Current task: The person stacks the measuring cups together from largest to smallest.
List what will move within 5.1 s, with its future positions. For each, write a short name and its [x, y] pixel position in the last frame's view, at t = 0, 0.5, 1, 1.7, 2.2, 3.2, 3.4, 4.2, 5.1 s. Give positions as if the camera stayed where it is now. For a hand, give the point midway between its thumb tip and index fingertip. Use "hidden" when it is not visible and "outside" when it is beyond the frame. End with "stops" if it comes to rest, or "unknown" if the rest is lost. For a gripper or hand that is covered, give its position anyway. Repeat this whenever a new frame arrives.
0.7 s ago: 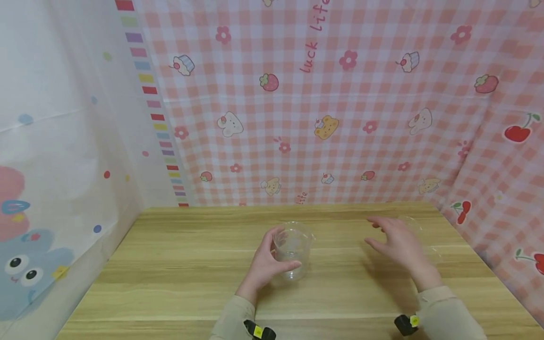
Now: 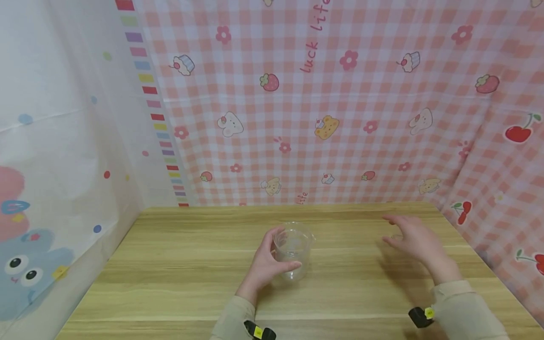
small clear measuring cup: [406, 232] [406, 232] [406, 232] [406, 232] [406, 232] [404, 233] [402, 234] [389, 235] [371, 236]
right hand: [376, 225] [387, 220] [392, 218] [391, 219] [391, 219] [391, 223] [390, 224] [379, 226] [363, 228]

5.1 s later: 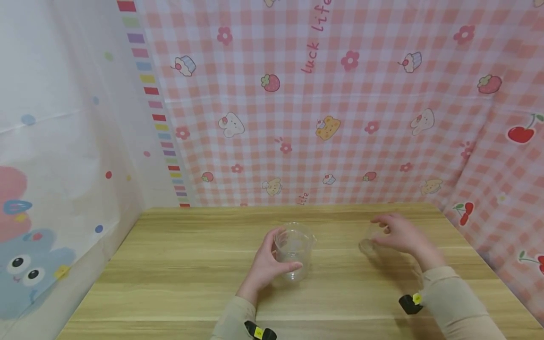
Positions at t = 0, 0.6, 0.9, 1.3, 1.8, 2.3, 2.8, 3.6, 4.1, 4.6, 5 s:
small clear measuring cup: [372, 237] [363, 238] [358, 239] [352, 239] [345, 237] [343, 227] [340, 222] [334, 218] [321, 219] [308, 222] [302, 227]
right hand: [364, 229] [357, 228] [353, 228] [347, 226] [342, 224] [340, 220] [337, 215] [331, 212] [320, 213] [308, 216] [301, 219]

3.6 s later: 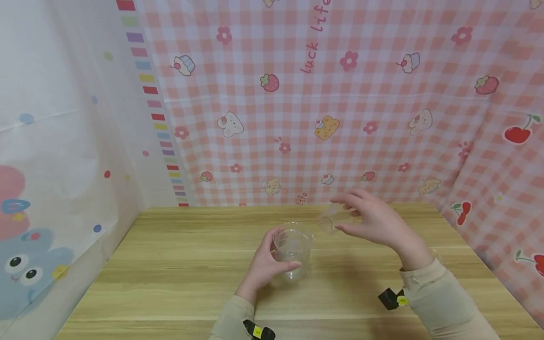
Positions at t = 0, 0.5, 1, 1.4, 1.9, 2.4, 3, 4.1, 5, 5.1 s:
small clear measuring cup: [332, 217] [320, 218] [307, 221] [301, 227] [296, 232] [293, 236] [290, 240] [288, 245] stops
right hand: [330, 212] [319, 212] [307, 215] [300, 219] [295, 225] [293, 229] [289, 233] [284, 239] stops

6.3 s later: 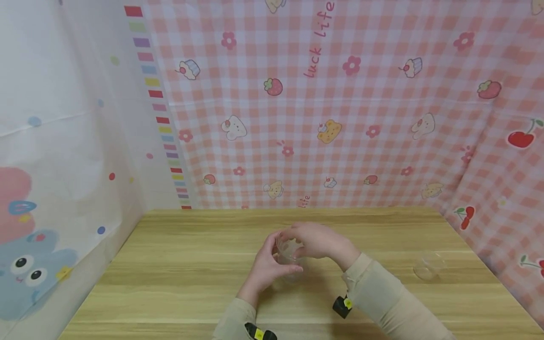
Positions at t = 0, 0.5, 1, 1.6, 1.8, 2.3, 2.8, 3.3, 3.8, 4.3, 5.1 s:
right hand: [285, 244] [286, 244] [287, 246] [287, 247] [285, 247] [286, 244] [291, 243] [309, 242] [328, 242] [344, 242] [369, 242]

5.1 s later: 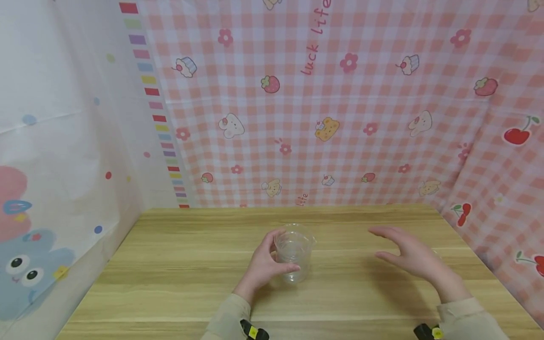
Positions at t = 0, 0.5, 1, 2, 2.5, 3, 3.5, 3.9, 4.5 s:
right hand: [367, 239] [381, 237] [393, 237] [405, 243] [409, 248] [411, 250] stops

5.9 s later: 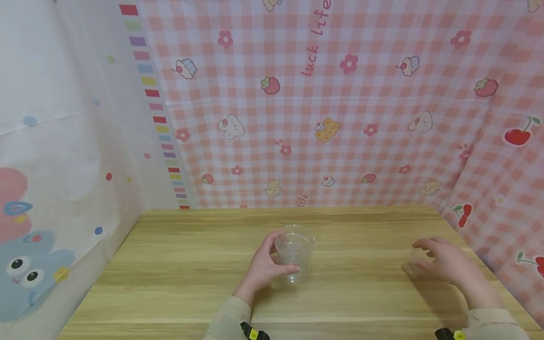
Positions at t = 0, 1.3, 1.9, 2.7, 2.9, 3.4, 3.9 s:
smallest clear measuring cup: [416, 263] [385, 260] [374, 259] [361, 258] [358, 256] [353, 251] [348, 245]
right hand: [405, 251] [378, 250] [367, 248] [356, 247] [353, 245] [350, 239] [345, 235]

